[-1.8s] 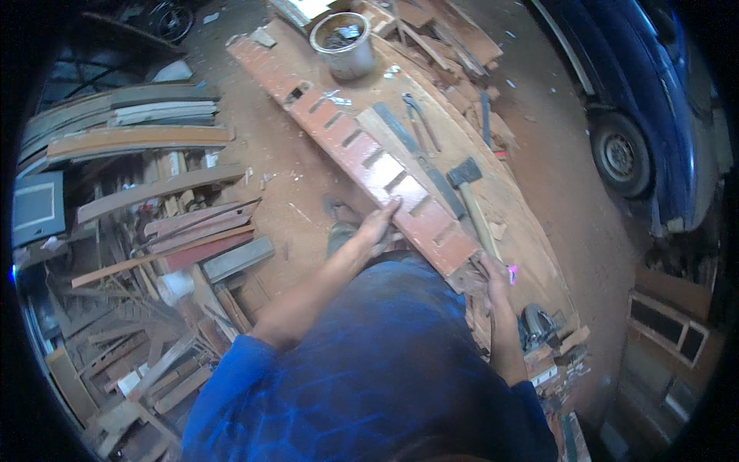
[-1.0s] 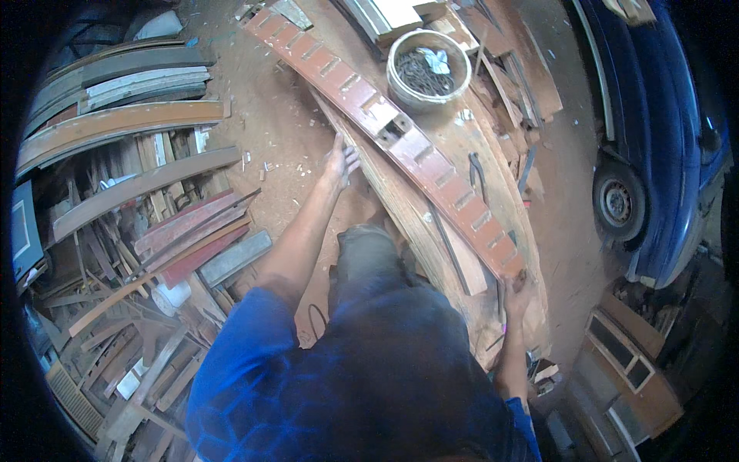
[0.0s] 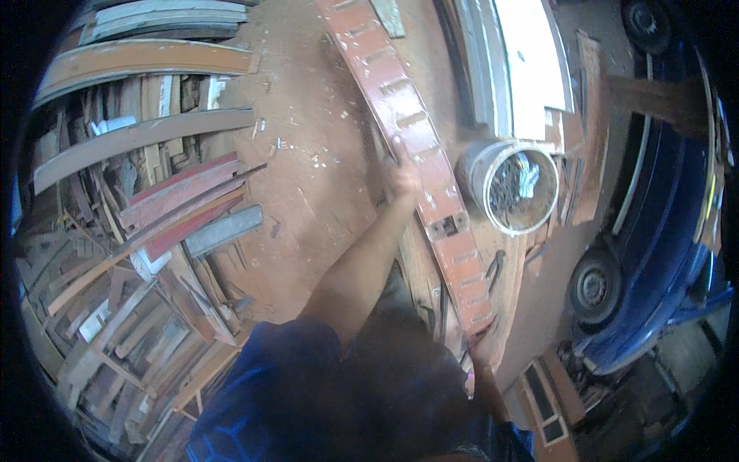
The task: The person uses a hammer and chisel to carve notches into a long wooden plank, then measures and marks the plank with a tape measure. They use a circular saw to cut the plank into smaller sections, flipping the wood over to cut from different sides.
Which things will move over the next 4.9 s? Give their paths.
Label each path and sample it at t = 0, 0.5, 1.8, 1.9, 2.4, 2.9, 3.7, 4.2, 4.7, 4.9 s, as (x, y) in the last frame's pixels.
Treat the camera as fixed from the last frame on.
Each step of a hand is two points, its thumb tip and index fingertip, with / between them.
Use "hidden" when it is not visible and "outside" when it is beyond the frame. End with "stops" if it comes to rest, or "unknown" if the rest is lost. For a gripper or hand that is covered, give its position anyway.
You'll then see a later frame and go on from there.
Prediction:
long reddish slotted wooden plank: (425, 162) (422, 147) (421, 198) (416, 205) (417, 253) (420, 284) (420, 284) (420, 284) (412, 119) (421, 118)
metal pincers: (495, 268) (495, 268) (495, 268) (495, 268) (495, 268) (494, 261) (473, 357) (438, 220) outside outside
left hand: (397, 141)/(400, 155) (403, 142)/(401, 149) (386, 131)/(402, 138) (377, 127)/(398, 132) (406, 219)/(391, 199) (266, 300)/(263, 296) (311, 285)/(308, 279) (363, 141)/(351, 130) (419, 113)/(404, 111) (425, 123)/(400, 115)
right hand: (460, 335)/(498, 317) (459, 336)/(498, 316) (436, 351)/(461, 340) (427, 349)/(452, 341) (440, 322)/(450, 318) (480, 276)/(494, 272) (453, 366)/(450, 360) (433, 254)/(442, 239) outside outside

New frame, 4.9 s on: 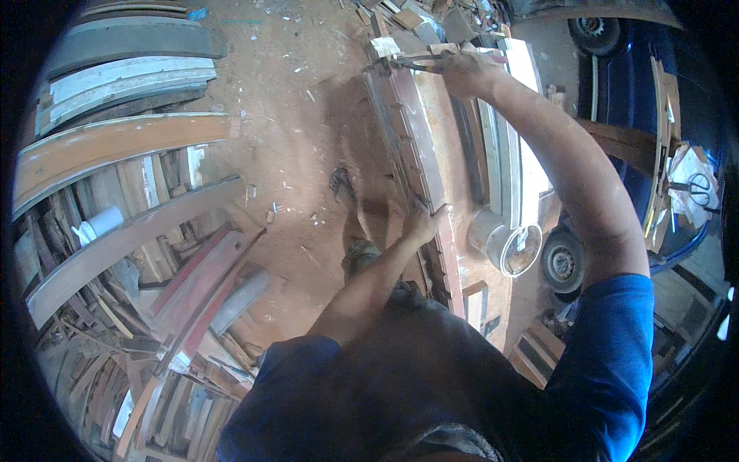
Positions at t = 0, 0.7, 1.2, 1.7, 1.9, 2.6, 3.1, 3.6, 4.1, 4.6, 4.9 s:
long reddish slotted wooden plank: (425, 185) (433, 195) (424, 188) (431, 218) (429, 220) (459, 307) (454, 326) (430, 283) (439, 310) (462, 276) (448, 276)
metal pincers: (420, 65) (426, 86) (518, 247) (504, 278) (502, 286) (518, 263) stops
left hand: (447, 208)/(418, 194) (447, 208)/(422, 196) (409, 86)/(378, 68) (388, 76)/(366, 70) (393, 79)/(373, 71) (294, 288)/(293, 293) (402, 301)/(388, 293) (442, 338)/(456, 326) (454, 346)/(467, 332) (483, 322)/(486, 308) (476, 321)/(477, 308)
right hand: (455, 77)/(452, 72) (447, 115)/(457, 119) (504, 266)/(499, 260) (499, 290)/(489, 281) (496, 298)/(487, 289) (493, 315)/(494, 307) (464, 373)/(466, 372) (474, 344)/(486, 337) (485, 345)/(487, 339) (468, 349)/(478, 345) (456, 357)/(462, 355)

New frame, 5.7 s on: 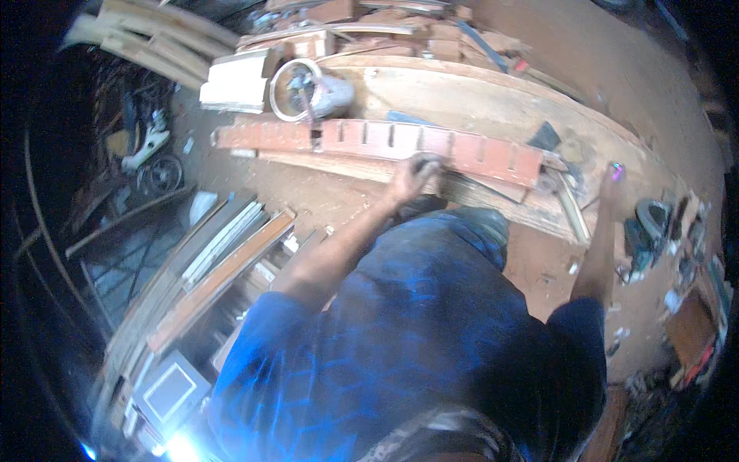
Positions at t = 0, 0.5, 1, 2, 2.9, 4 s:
long reddish slotted wooden plank: (369, 139) (372, 140) (372, 140) (372, 140) (372, 140) (391, 139)
pink tape measure: (617, 172) (474, 181) (590, 193) (576, 184) (541, 204) (604, 202)
left hand: (437, 163)/(437, 160) (452, 176)/(455, 180) (321, 133)/(324, 139) (324, 135)/(327, 140) (388, 141)/(388, 136) (433, 183)/(421, 134)
right hand: (607, 163)/(616, 162) (462, 186)/(479, 172) (583, 198)/(591, 188) (563, 191)/(574, 175) (526, 213)/(541, 189) (563, 157)/(561, 137)

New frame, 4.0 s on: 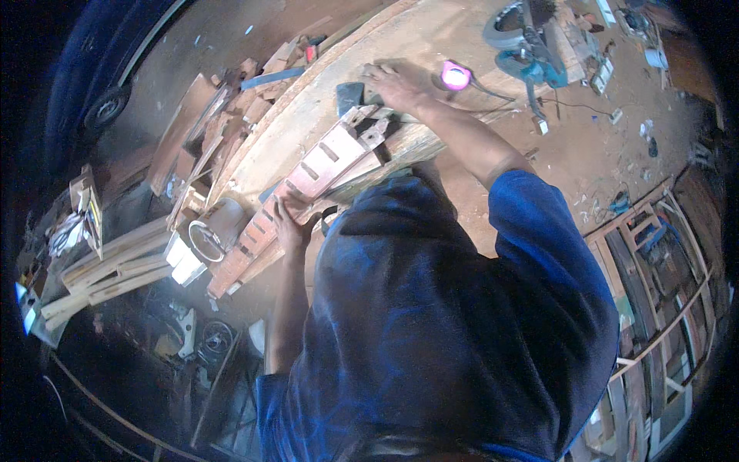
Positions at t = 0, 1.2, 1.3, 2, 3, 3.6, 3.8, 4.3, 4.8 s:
long reddish slotted wooden plank: (283, 208) (264, 231) (259, 236) (258, 231) (256, 235) (266, 225) (266, 225) (271, 220) (279, 207)
wooden-handled axe-shaped hammer: (360, 102) (360, 102) (360, 102) (379, 130) (378, 148) stops
left hand: (319, 216)/(279, 197) (309, 204)/(283, 173) (311, 201)/(285, 170) (310, 198)/(286, 168) (296, 204)/(290, 200) (339, 250)/(347, 252) (341, 251)/(348, 255) (274, 224)/(284, 213) (283, 211)/(292, 192)
right hand: (382, 87)/(364, 76) (377, 160)/(371, 143) (377, 160)/(370, 143) (414, 123)/(415, 100) (418, 66)/(427, 61) (212, 105)/(201, 91) (221, 88)/(219, 71) (381, 145)/(331, 117) (391, 110)/(347, 83)

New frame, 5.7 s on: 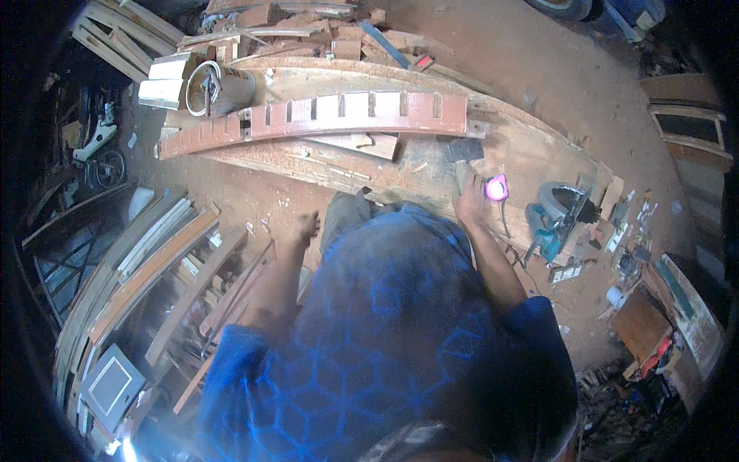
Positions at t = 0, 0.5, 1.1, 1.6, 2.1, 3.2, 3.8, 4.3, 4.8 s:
long reddish slotted wooden plank: (300, 117) (306, 115) (311, 132) (310, 122) stops
wooden-handled axe-shaped hammer: (465, 179) (479, 181) (489, 198) (466, 213) (553, 237) (570, 254) stops
teal circular saw: (558, 219) (558, 219) (558, 219) (558, 219) (558, 219) (558, 219) (563, 260) (451, 266) (438, 230)
left hand: (317, 212)/(318, 219) (361, 142)/(360, 88) (351, 149)/(351, 121) (276, 248)/(276, 255) (293, 161)/(295, 171) (331, 184)/(325, 190) (291, 207)/(287, 212) (326, 158)/(322, 157) (395, 245)/(406, 248)
right hand: (456, 189)/(469, 170) (489, 130)/(503, 128) (484, 212)/(497, 198) (453, 233)/(469, 232) (526, 261)/(533, 256) (511, 223)/(515, 219) (542, 251)/(559, 231) (444, 290)/(452, 277) (436, 241)/(439, 229)

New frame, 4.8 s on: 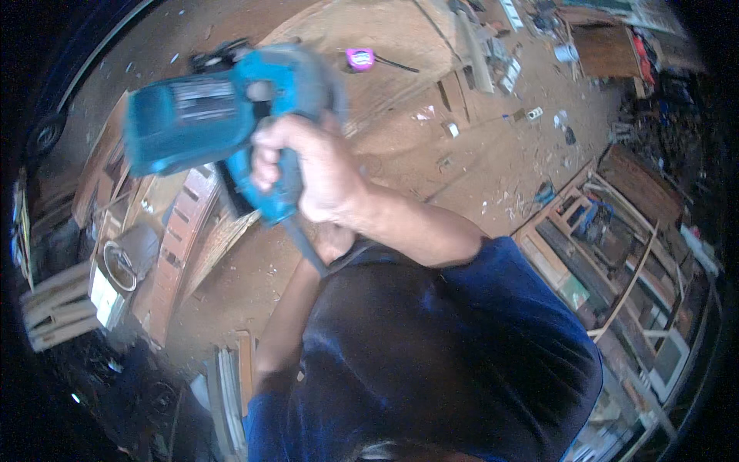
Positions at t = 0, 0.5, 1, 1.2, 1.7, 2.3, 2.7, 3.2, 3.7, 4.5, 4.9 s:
long reddish slotted wooden plank: (185, 219) (185, 219) (185, 219) (185, 219) (185, 219) (200, 219) (206, 208) (204, 206) (200, 207) (203, 207) (203, 214)
teal circular saw: (242, 121) (288, 224) (337, 168) (298, 142) (311, 117) (300, 128) (320, 148) (285, 126) (286, 124) (271, 121) (262, 113)
left hand: (331, 199)/(344, 191) (319, 289)/(323, 280) (266, 236)/(272, 246) (219, 191)/(218, 194) (271, 382)/(282, 355) (204, 187)/(186, 183) (218, 145)/(208, 145) stops
right hand: (262, 131)/(259, 123) (287, 238)/(285, 219) (353, 192)/(354, 178) (325, 164)/(327, 152) (337, 146)/(330, 127) (319, 160)/(322, 144) (335, 178)/(343, 165) (297, 160)/(308, 147) (294, 165)/(308, 148) (285, 150)/(298, 138) (276, 142)/(288, 130)

